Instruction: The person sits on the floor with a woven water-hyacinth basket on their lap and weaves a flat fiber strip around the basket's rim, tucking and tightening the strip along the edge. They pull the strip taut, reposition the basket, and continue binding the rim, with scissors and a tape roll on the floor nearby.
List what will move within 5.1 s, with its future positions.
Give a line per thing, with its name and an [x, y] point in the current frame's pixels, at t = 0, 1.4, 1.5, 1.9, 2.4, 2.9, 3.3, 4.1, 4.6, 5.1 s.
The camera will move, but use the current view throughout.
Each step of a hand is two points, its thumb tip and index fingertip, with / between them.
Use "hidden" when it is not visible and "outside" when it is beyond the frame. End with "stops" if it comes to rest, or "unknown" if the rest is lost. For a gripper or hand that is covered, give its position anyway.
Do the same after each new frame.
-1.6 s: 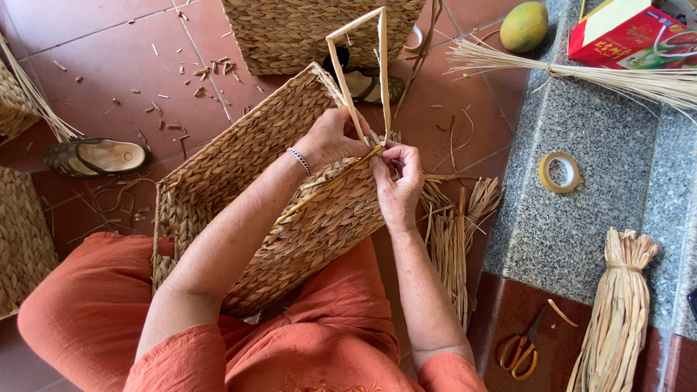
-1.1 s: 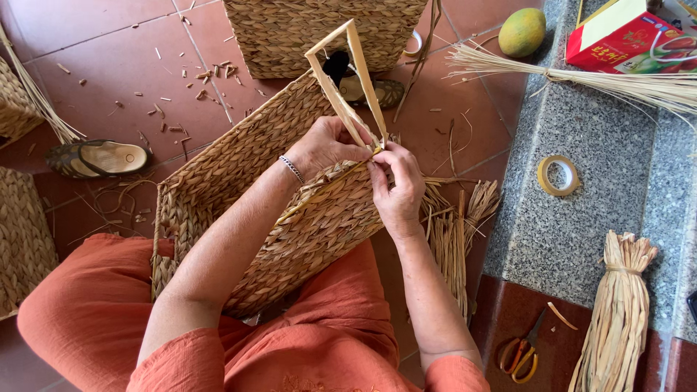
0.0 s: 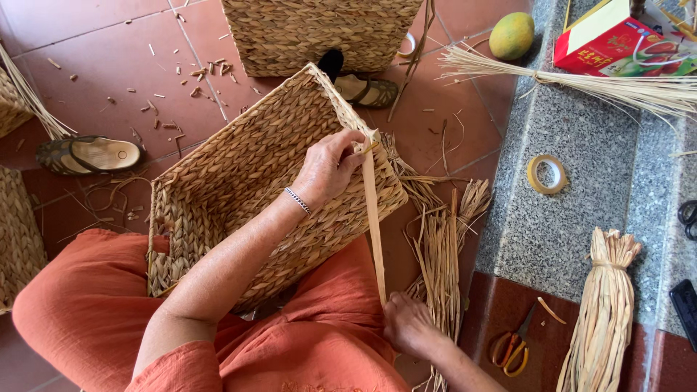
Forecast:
flat pale fiber strip: [374, 223] [407, 209] [403, 210] [303, 77] [280, 53] [270, 63] [296, 75] [311, 70] [315, 66] [320, 78]
left hand: [360, 157]/[360, 143] [365, 159]/[375, 138] [379, 156]/[386, 140] [339, 91]/[340, 101] [249, 2]/outside [206, 2]/outside [324, 90]/[341, 104] [369, 146]/[370, 133] [375, 148]/[377, 133] [365, 152]/[363, 148]
right hand: [401, 323]/[395, 314] [414, 199]/[406, 223] [418, 188]/[395, 206] [376, 149]/[378, 138] [369, 157]/[380, 144] [370, 157]/[381, 145] [370, 157]/[384, 141] [366, 159]/[378, 157] [364, 161]/[376, 155] [376, 176]/[383, 180]

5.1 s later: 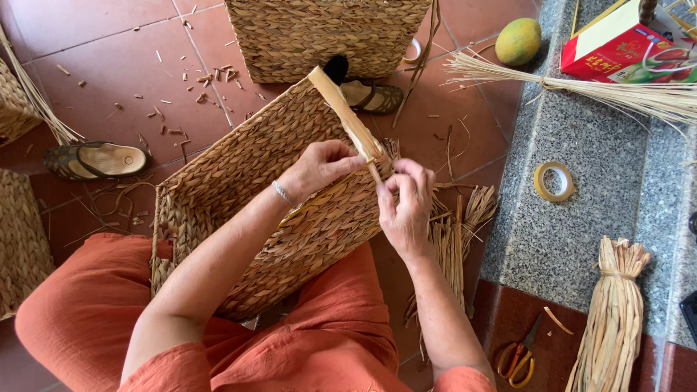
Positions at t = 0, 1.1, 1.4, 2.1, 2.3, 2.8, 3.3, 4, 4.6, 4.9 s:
flat pale fiber strip: [326, 87] [375, 217] [371, 213] [334, 231] [327, 221] [266, 111] [283, 125] [287, 106] [308, 97] [301, 99]
left hand: [370, 161]/[368, 156] [363, 167]/[357, 163] [364, 168]/[354, 167] [366, 174]/[371, 156] [350, 138]/[355, 136] [256, 88]/[205, 66] [214, 89]/[202, 77] [359, 167]/[353, 144] [363, 168]/[368, 137] [354, 167]/[362, 143]
right hand: [381, 185]/[388, 189] [377, 255]/[377, 230] [368, 211]/[367, 221] [336, 245]/[345, 250] [380, 170]/[392, 156] [371, 171]/[388, 148] [363, 177]/[390, 148] [359, 177]/[387, 147] stops

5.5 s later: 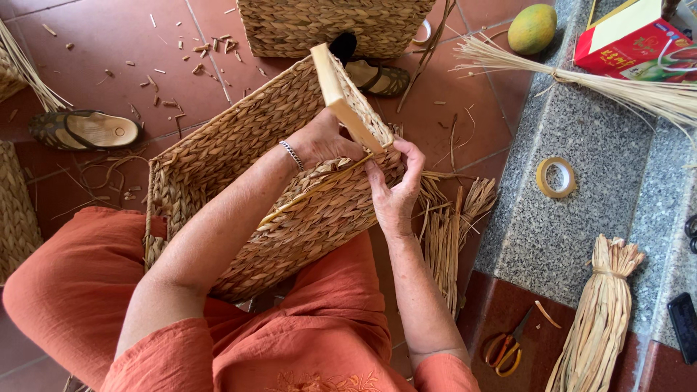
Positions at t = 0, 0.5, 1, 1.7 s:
flat pale fiber strip: [328, 79] [317, 96] [361, 91] [377, 219]
left hand: [369, 159]/[380, 125] [378, 153]/[381, 139] [384, 152]/[378, 146] [378, 160]/[375, 150]
right hand: [369, 163]/[397, 143] [364, 174]/[382, 164] [373, 188]/[380, 192] [393, 294]/[392, 290]

